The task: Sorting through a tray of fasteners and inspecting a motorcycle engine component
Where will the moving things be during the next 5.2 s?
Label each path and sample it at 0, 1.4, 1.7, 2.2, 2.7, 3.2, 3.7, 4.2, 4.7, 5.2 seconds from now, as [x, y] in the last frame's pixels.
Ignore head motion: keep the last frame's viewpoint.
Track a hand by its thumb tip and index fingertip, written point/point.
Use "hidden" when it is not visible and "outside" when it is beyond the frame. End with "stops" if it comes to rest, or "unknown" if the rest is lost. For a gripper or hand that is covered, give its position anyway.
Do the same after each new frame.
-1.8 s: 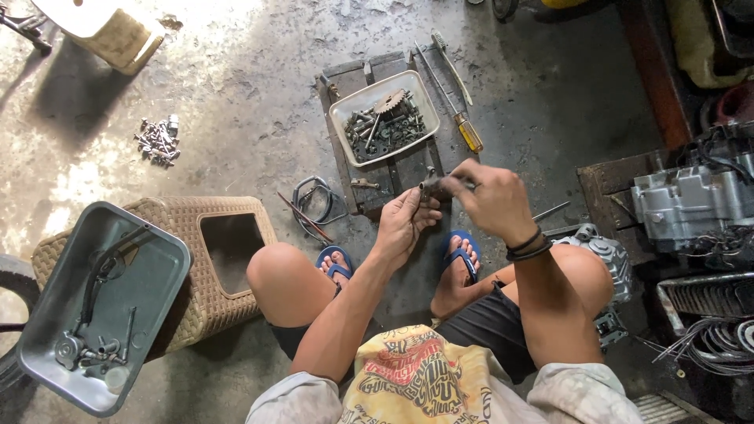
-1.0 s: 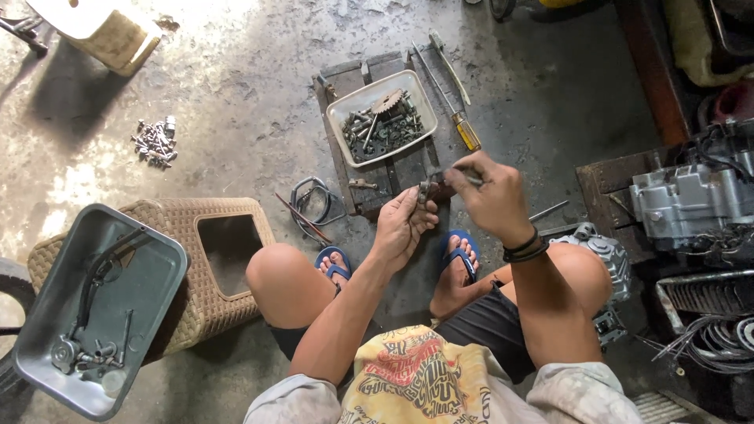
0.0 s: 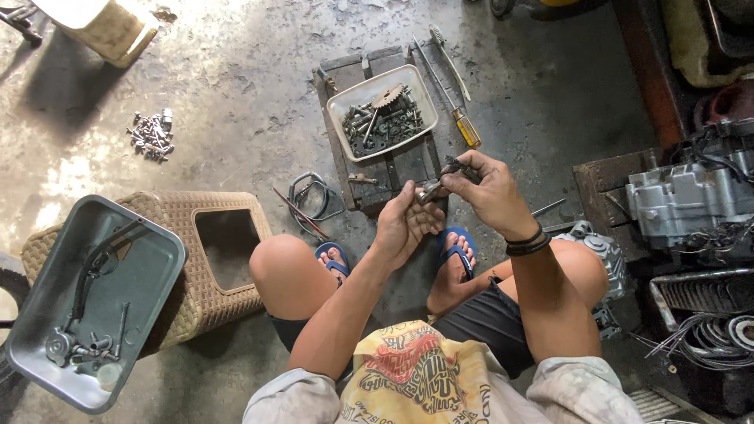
dark folded piece of sandpaper: [459, 168] [446, 177] [408, 167] [374, 177] [438, 166] [431, 167] [444, 173] [442, 170] [438, 178] [425, 160]
small metal rocker arm: [429, 191] [424, 189] [383, 186] [357, 181] [421, 172] [417, 177] [416, 190] [418, 183] stops
small metal rocker arm: [362, 179] [362, 179] [362, 179] [343, 189] [364, 179] stops
left hand: [410, 185]/[435, 194] [420, 191]/[429, 211] [364, 187]/[370, 211] [333, 192]/[346, 219] [367, 185]/[351, 193] [396, 204]/[386, 210] [421, 197]/[414, 183] [414, 191]/[408, 182] stops
right hand: [440, 175]/[445, 171] [428, 181]/[433, 180] [392, 182]/[398, 166] [377, 185]/[380, 175] [435, 172]/[439, 164] [430, 173]/[431, 166] [433, 179]/[433, 177] [453, 172]/[459, 167] [436, 181]/[438, 176] [433, 170]/[439, 159]

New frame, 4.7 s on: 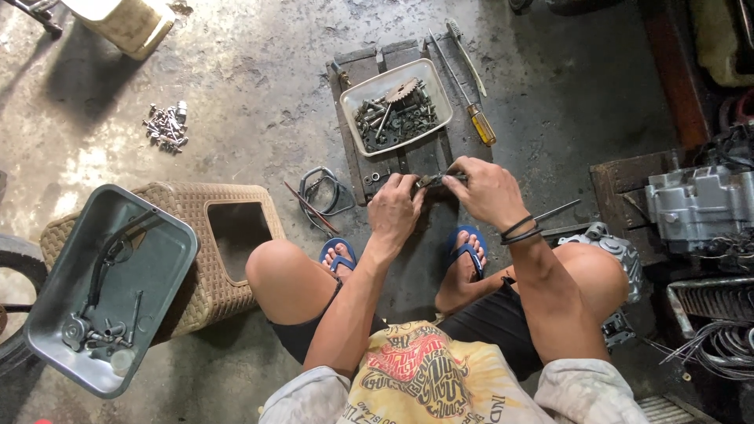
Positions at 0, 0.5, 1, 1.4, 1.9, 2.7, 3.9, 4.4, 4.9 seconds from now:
dark folded piece of sandpaper: [451, 175] [438, 156] [449, 110] [459, 69] [492, 50] [484, 74] [421, 130] [420, 147] [422, 148]
metal camshaft with bearing: hidden hidden [417, 88] [434, 88] [464, 75] [442, 73] [379, 137] [381, 145] [384, 146]
left hand: [423, 192]/[417, 181] [425, 189]/[419, 180] [428, 192]/[421, 183] [431, 188]/[420, 183] [430, 185]/[419, 179] [435, 184]/[422, 168] [390, 156]/[350, 124] [386, 163]/[341, 130] [389, 165]/[352, 132]
right hand: [449, 178]/[451, 173] [446, 167]/[453, 156] [417, 90]/[420, 80] [439, 71]/[452, 90] [471, 53]/[481, 77] [456, 74]/[453, 49] [394, 129]/[379, 119] [386, 165]/[380, 130] [389, 159]/[382, 131]

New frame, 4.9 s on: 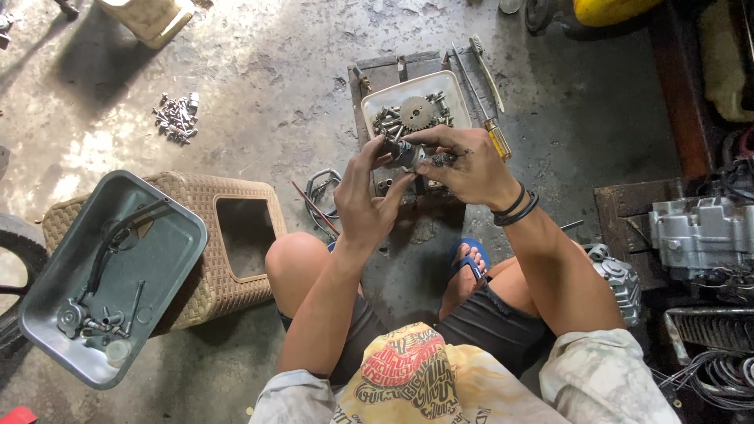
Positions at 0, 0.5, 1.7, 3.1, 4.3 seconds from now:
metal camshaft with bearing: [408, 154] [423, 157] [425, 163] [424, 166] [453, 110]
left hand: [410, 173]/[378, 138] [395, 168]/[391, 146] [399, 173]/[391, 159] [407, 178]/[397, 162] [434, 196]/[421, 196]
right hand: [412, 168]/[406, 138] [418, 172]/[419, 142] [430, 178]/[426, 150] [424, 179]/[418, 148] [442, 123]/[455, 106]

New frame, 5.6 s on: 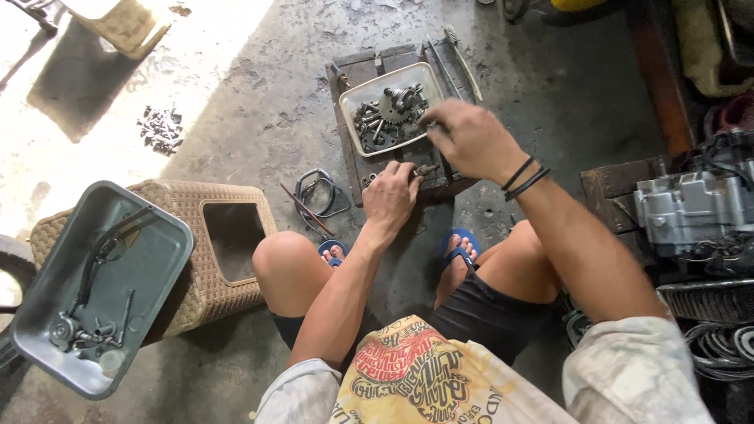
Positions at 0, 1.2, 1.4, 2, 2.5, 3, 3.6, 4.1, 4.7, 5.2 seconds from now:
dark folded piece of sandpaper: [434, 124] [437, 166] [435, 172] [430, 170] [432, 171] [435, 170] [435, 168] [440, 162] [436, 161] [431, 169]
right hand: [435, 132]/[425, 121] [434, 167]/[440, 163] [435, 170]/[441, 167] [433, 160]/[438, 164] [437, 166]/[441, 162] [436, 169]/[441, 164] [439, 167]/[441, 161] [446, 160]/[449, 154] [443, 159]/[447, 152] [429, 161]/[436, 160]

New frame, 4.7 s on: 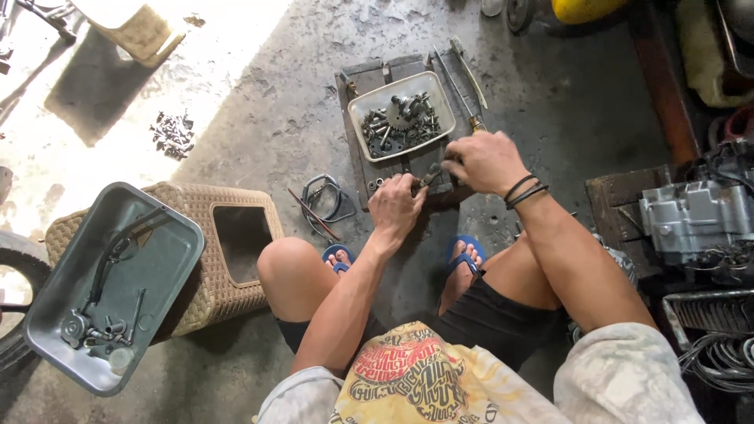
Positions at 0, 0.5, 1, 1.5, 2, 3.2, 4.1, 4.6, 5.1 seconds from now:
right hand: [447, 165]/[451, 158] [434, 167]/[441, 166] [437, 173]/[443, 167] [442, 169]/[447, 162] [447, 174]/[450, 166] [447, 171]/[453, 167] [437, 177]/[443, 173] [442, 169]/[450, 165] [436, 175]/[443, 171]

